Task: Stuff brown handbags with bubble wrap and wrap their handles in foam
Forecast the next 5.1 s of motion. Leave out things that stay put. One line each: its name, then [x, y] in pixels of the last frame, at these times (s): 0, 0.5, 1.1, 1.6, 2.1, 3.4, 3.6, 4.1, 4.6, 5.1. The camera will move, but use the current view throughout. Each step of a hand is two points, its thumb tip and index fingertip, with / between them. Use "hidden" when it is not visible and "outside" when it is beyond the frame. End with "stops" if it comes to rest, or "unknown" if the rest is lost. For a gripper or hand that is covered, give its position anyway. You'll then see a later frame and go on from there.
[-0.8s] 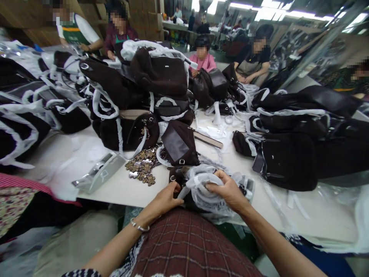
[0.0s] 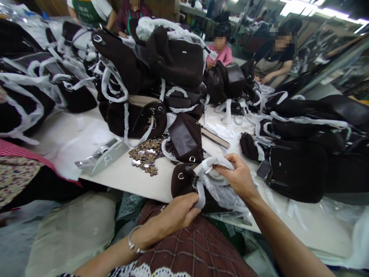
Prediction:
coiled foam-wrapped shoulder strap: [213, 172] [215, 163] [223, 167] [220, 174] [218, 191] [205, 191] [204, 190] [201, 181] [202, 174] [198, 173]
clear bubble wrap stuffing: [225, 195] [225, 195] [225, 195] [225, 195] [225, 195] [212, 201] [211, 199] [209, 190] stops
left hand: [199, 211]/[199, 211] [213, 220]/[213, 203] [178, 201]/[179, 202] [204, 202]/[214, 195] [203, 194]/[201, 196] [183, 184]/[183, 185] [180, 188]/[180, 189] [176, 185]/[185, 181] [180, 183]/[184, 180] [186, 184]/[184, 178]
right hand: [214, 165]/[221, 164] [214, 156]/[225, 153] [229, 161]/[237, 159] [223, 171]/[232, 168] [219, 196]/[216, 179] [206, 188]/[205, 191] [205, 189]/[204, 189] [197, 182]/[200, 185] [199, 174]/[201, 177] [193, 174]/[194, 175]

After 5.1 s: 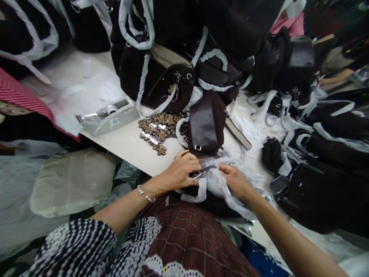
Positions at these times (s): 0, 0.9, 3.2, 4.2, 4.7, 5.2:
brown zippered handbag: [208, 191] [207, 186] [219, 212] [230, 206] [226, 199] [217, 193]
coiled foam-wrapped shoulder strap: [218, 172] [296, 213] [254, 200] [222, 197] [205, 179] [202, 174]
clear bubble wrap stuffing: [222, 189] [222, 189] [222, 189] [221, 207] [204, 181] [202, 175]
left hand: [202, 181]/[201, 174] [201, 173]/[206, 173] [235, 194]/[237, 187] unknown
right hand: [213, 173]/[211, 173] [234, 213]/[233, 222] outside [215, 210]/[223, 182] [205, 191]/[207, 171] [206, 182]/[202, 170]

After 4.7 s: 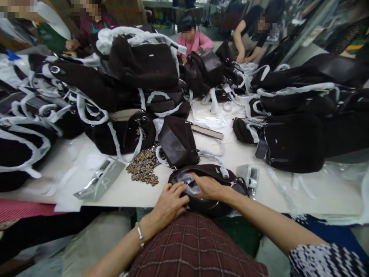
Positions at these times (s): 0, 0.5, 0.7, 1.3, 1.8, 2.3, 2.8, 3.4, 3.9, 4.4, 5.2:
brown zippered handbag: [206, 191] [199, 190] [196, 190] [206, 190] [203, 193] [202, 194] [200, 194] [195, 192] [194, 193] [200, 192] [193, 181]
left hand: [186, 207]/[188, 201] [175, 190]/[175, 190] [165, 175]/[166, 170] [181, 177]/[183, 170] [223, 194]/[226, 193] [237, 186]/[243, 183] [227, 174]/[228, 180] [227, 187]/[227, 193] [223, 190]/[223, 197] [154, 167]/[155, 175] [158, 187]/[163, 185]
right hand: [195, 195]/[189, 177] [196, 186]/[190, 178] [197, 187]/[191, 178] [232, 176]/[229, 177] [244, 195]/[241, 192] [247, 196]/[247, 187] [243, 198]/[236, 194] [238, 201]/[236, 189] [235, 190]/[234, 191] [243, 186]/[244, 189] [234, 161]/[237, 159]

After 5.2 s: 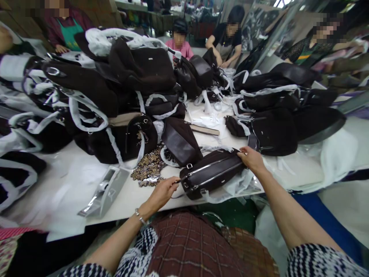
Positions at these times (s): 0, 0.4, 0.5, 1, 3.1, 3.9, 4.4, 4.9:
brown zippered handbag: [212, 173] [211, 173] [211, 173] [212, 173] hidden hidden [207, 163] [214, 168]
left hand: [178, 185]/[182, 182] [184, 188]/[187, 189] [183, 189]/[185, 191] [177, 182]/[180, 181] unknown
right hand: [239, 152]/[240, 150] [199, 203]/[200, 208] [192, 201]/[193, 202] [196, 197]/[196, 195] [207, 136]/[205, 133] [210, 134]/[209, 135] unknown

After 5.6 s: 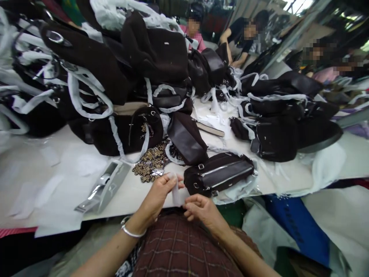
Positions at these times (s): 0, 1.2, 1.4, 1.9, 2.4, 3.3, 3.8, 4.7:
brown zippered handbag: [219, 175] [219, 181] [217, 179] [217, 179] [219, 180] [221, 181] [223, 182] [226, 181]
small white foam strip: [175, 192] [178, 205] [176, 196] [171, 196] [172, 195] [177, 194] [183, 195] [181, 189]
left hand: [179, 178]/[180, 180] [186, 199]/[186, 197] [182, 196]/[179, 195] [171, 197]/[169, 200] [173, 198]/[171, 200] [178, 196]/[177, 196] [186, 195]/[185, 197] [184, 190]/[181, 193]
right hand: [187, 204]/[188, 202] [190, 186]/[189, 185] [188, 186]/[190, 187] [187, 187]/[188, 186] [187, 189]/[188, 188] [188, 190]/[189, 189] [188, 203]/[188, 199] [194, 191]/[192, 184]

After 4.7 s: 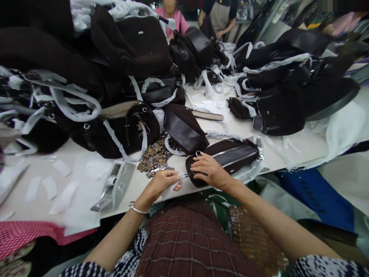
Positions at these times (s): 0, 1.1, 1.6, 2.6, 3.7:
brown zippered handbag: [223, 162] [235, 154] [231, 155] [227, 156] [225, 158]
small white foam strip: [180, 177] [196, 164] [195, 170] stops
left hand: [183, 178]/[182, 181] [199, 166]/[198, 166] [197, 172]/[194, 177] [194, 170]/[194, 170] [195, 171]/[194, 170]
right hand: [194, 177]/[190, 171] [202, 171]/[198, 157] [200, 171]/[196, 161] [196, 169]/[197, 166] [197, 171]/[197, 171]

